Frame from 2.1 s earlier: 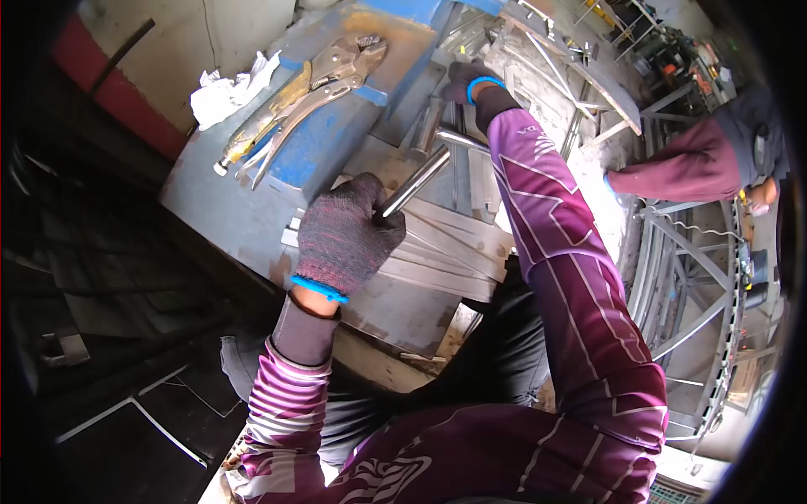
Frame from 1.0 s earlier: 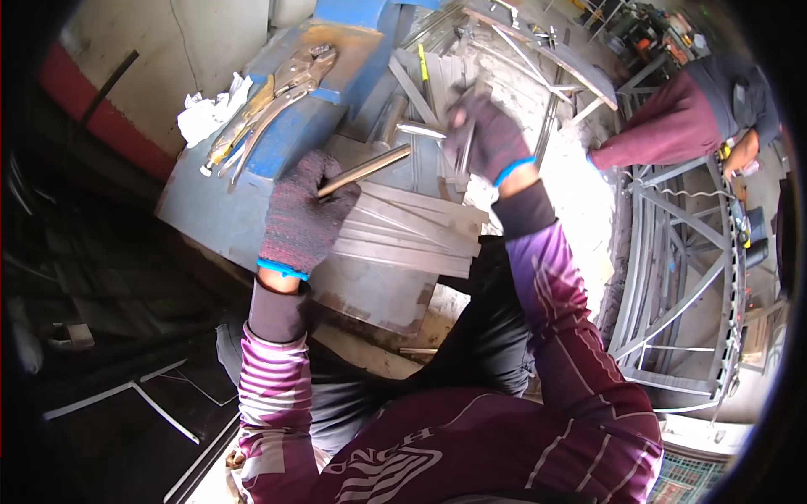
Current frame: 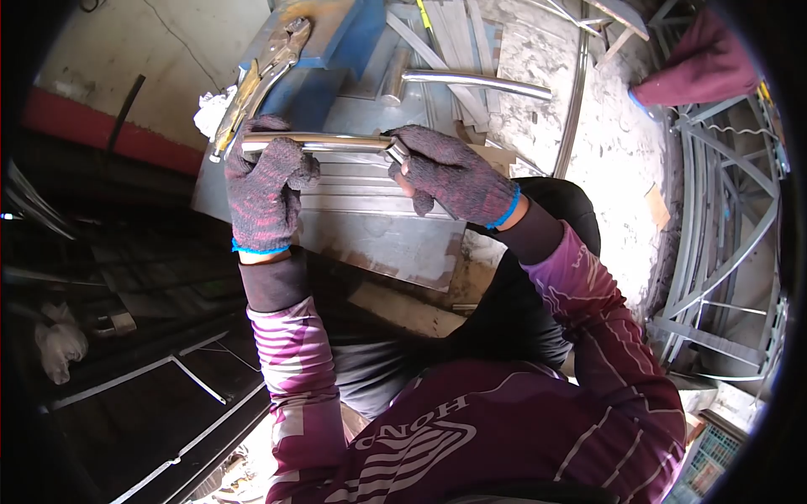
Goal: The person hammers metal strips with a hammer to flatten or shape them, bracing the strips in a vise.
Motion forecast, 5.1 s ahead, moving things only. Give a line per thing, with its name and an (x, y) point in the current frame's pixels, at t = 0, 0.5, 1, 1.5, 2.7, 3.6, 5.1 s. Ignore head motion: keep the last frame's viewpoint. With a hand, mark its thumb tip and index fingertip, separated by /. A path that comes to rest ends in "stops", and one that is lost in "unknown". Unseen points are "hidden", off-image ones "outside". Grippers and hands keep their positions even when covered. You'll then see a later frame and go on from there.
short shiny steel tube: (417, 176) (424, 189) (425, 194) (425, 195) (425, 199) stops
left hand: (286, 138)/(283, 125) (285, 136)/(297, 120) (289, 134)/(294, 118) (298, 141)/(309, 123) (303, 142)/(311, 124) (306, 144)/(312, 125) (310, 144)/(315, 125)
right hand: (403, 161)/(386, 153) (401, 167)/(381, 160) (401, 171)/(390, 178) (403, 167)/(397, 171) (404, 172)/(387, 166) (402, 174)/(394, 183) (400, 177)/(396, 186)

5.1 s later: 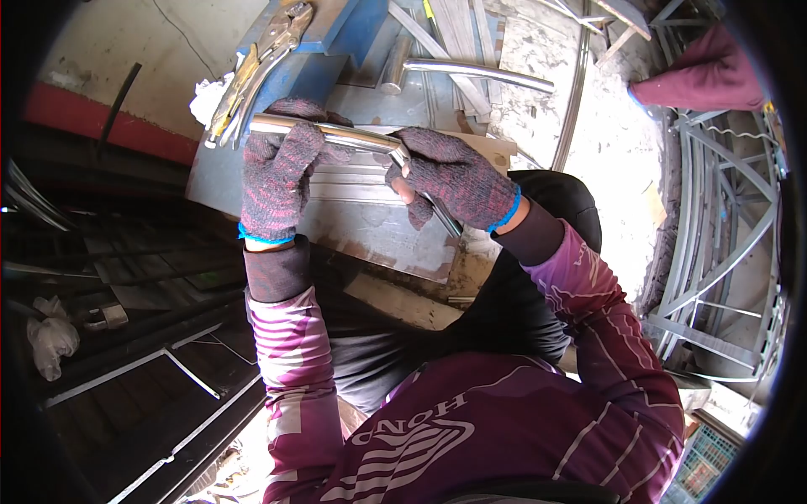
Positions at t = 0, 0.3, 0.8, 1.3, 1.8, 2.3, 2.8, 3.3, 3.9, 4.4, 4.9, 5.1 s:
short shiny steel tube: (325, 131) (327, 131) (326, 132) (328, 132) (332, 133) (332, 133) (332, 134) (337, 134) (340, 132) (342, 134) (338, 142) (333, 146)
short shiny steel tube: (429, 192) (429, 193) (426, 198) (428, 196) (434, 195) (433, 196) (434, 197) (435, 198) (438, 199) (439, 202) (418, 221) (409, 227)
left hand: (310, 128)/(315, 108) (312, 128)/(315, 109) (314, 125)/(319, 109) (318, 128)/(320, 111) (319, 130)/(321, 111) (319, 131)/(321, 112) (320, 132)/(321, 112) (324, 130)/(324, 112) (329, 128)/(329, 112) (334, 131)/(335, 116) (335, 133)/(338, 122) (332, 136)/(334, 123)
right hand: (403, 164)/(397, 174) (403, 164)/(394, 174) (401, 163)/(385, 171) (405, 161)/(391, 166) (408, 160)/(394, 168) (407, 162)/(399, 174) (407, 162)/(394, 170) (410, 161)/(394, 172) (410, 162)/(389, 167) (410, 162)/(388, 167) (397, 175)/(377, 173) (390, 183)/(371, 176)

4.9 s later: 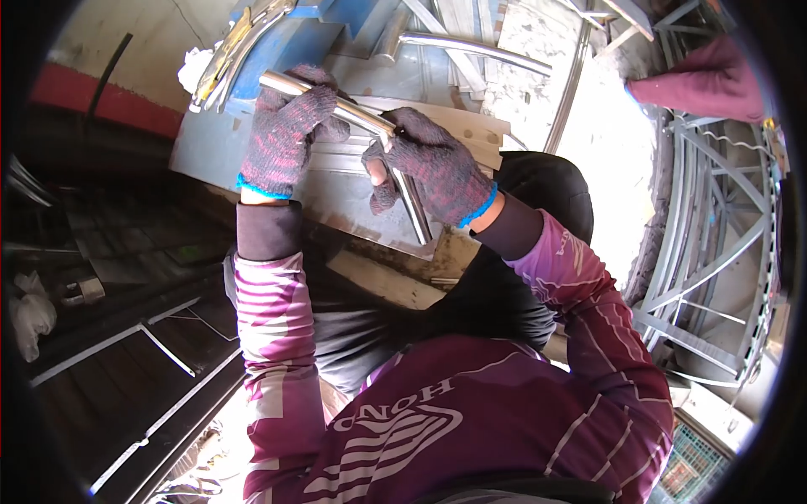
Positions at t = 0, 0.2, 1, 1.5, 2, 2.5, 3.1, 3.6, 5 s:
short shiny steel tube: (328, 103) (322, 108) (327, 106) (330, 106) (338, 101) (375, 21) (343, 7) (343, 7) hidden
short shiny steel tube: (407, 190) (397, 196) (398, 197) (397, 199) (410, 182) hidden hidden (414, 14) hidden
flat metal strip: hidden hidden hidden hidden hidden (416, 127) (416, 127) (416, 127) (443, 78)
left hand: (324, 95)/(329, 85) (321, 99)/(325, 86) (327, 97)/(332, 89) (331, 97)/(339, 94) (343, 93)/(348, 88) (319, 88)/(321, 73) (328, 97)/(327, 80) (336, 96)/(329, 81) (200, 70)/(172, 53)
right hand: (388, 141)/(366, 139) (379, 149)/(360, 142) (382, 149)/(362, 132) (383, 149)/(364, 133) (385, 136)/(373, 120) (416, 10)/(402, 5) (423, 3)/(424, 2) outside (579, 121)/(562, 105)

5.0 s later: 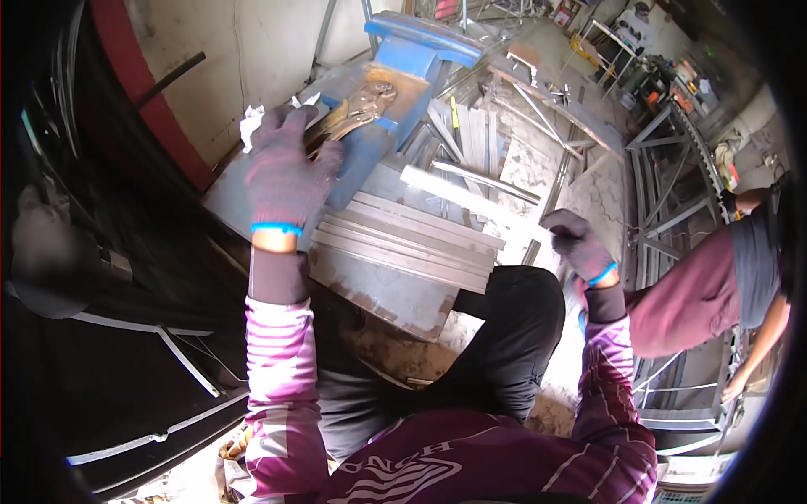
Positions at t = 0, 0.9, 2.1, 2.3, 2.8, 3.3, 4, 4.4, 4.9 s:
locking pliers with yellow handle: (343, 116) (282, 109) (346, 120) (351, 123) (356, 124) (357, 123) (356, 123) (356, 123) (365, 117)
flat metal strip: (474, 202) (370, 89) (357, 78) (369, 84) (374, 92) (370, 88) (370, 86) (368, 87) (381, 93)
left hand: (324, 137)/(307, 110) (284, 158)/(269, 130) (320, 156)/(317, 126) (327, 155)/(328, 136) (331, 160)/(332, 138) (330, 158)/(332, 132) (331, 157)/(331, 135) (328, 157)/(329, 132) (335, 146)/(335, 125)
right hand: (557, 236)/(547, 225) (419, 117)/(405, 98) (402, 105)/(399, 108) (402, 111)/(397, 117) (438, 139)/(429, 124) (483, 133)/(478, 128) (485, 137)/(480, 131) (483, 140)/(479, 132) (471, 181)/(471, 170)

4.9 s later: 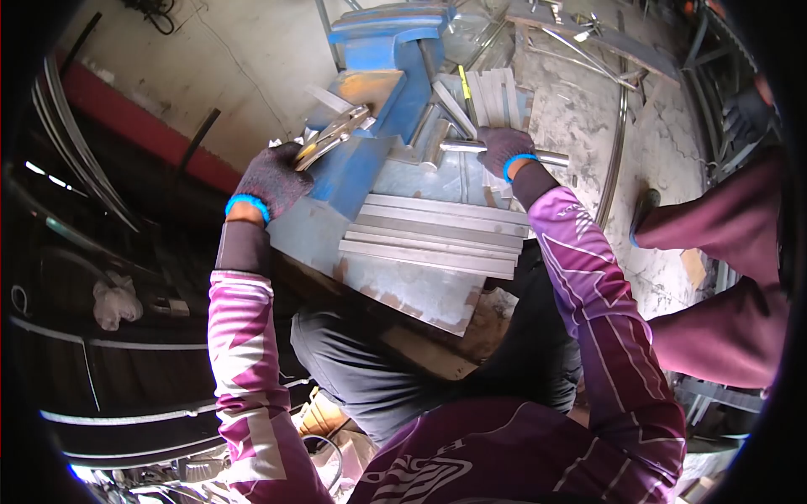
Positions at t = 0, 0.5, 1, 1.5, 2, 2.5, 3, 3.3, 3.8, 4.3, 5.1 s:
locking pliers with yellow handle: (328, 137) (328, 141) (323, 145) (335, 141) (318, 137) (325, 108) (380, 92) (416, 113) (385, 79) (328, 106) (327, 123)
flat metal strip: (340, 106) (327, 106) (305, 105) (319, 100) (323, 100) (335, 98) (290, 100) (290, 100) (290, 100) (357, 105) (363, 108)
steel T-shaped hammer: (489, 149) (461, 123) (388, 90) (430, 110) (420, 129) (470, 118) (510, 108) (515, 109) (455, 130) (425, 111) (486, 108)
left hand: (306, 175)/(307, 153) (302, 178)/(301, 157) (297, 179)/(297, 155) (312, 180)/(313, 161) (302, 176)/(299, 160) (310, 144)/(306, 131) (348, 115)/(356, 97) (372, 125)/(384, 105) (362, 117)/(365, 95) (310, 133)/(307, 113) (304, 158)/(311, 134)
right hand: (486, 154)/(485, 141) (465, 143)/(470, 148) (393, 95)/(407, 88) (434, 123)/(446, 129) (429, 142)/(441, 140) (442, 139)/(452, 136) (482, 125)/(492, 122) (487, 124)/(496, 121) (426, 148)/(439, 145) (396, 124)/(410, 116) (461, 104)/(470, 113)

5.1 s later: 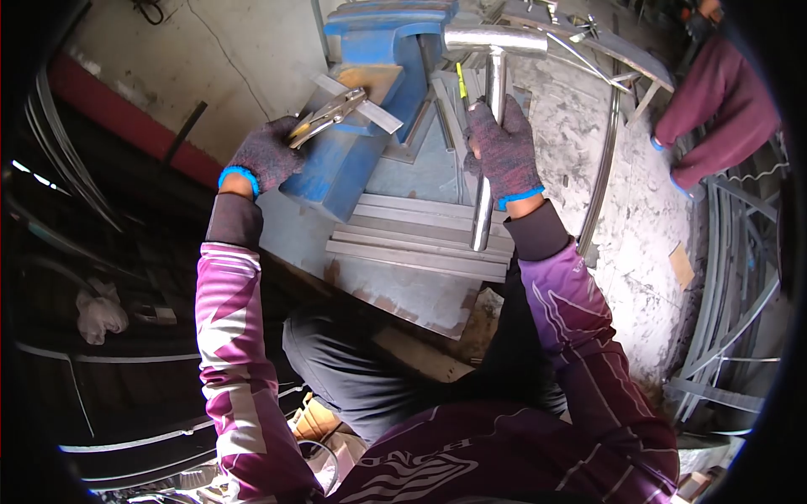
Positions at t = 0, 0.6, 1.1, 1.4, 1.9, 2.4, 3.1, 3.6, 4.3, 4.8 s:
flat metal strip: (358, 103) (357, 103) (356, 98) (354, 96) (355, 95) (353, 96) (353, 99) (373, 116) stops
steel T-shaped hammer: (494, 111) (490, 113) (414, 87) (401, 47) (418, 55) (386, 34) (409, 108) (459, 149) stops
left hand: (298, 157)/(305, 131) (298, 157)/(308, 130) (303, 150)/(303, 139) (301, 151)/(302, 143) (306, 152)/(306, 144) (301, 149)/(301, 137) (313, 158)/(306, 153) (306, 162)/(298, 149) stops
right hand: (470, 105)/(477, 115) (466, 109)/(473, 121) (396, 104)/(422, 94) (381, 63)/(401, 55) (398, 71)/(420, 67) (373, 64)/(388, 37) (386, 121)/(400, 115) (435, 155)/(444, 152) stops

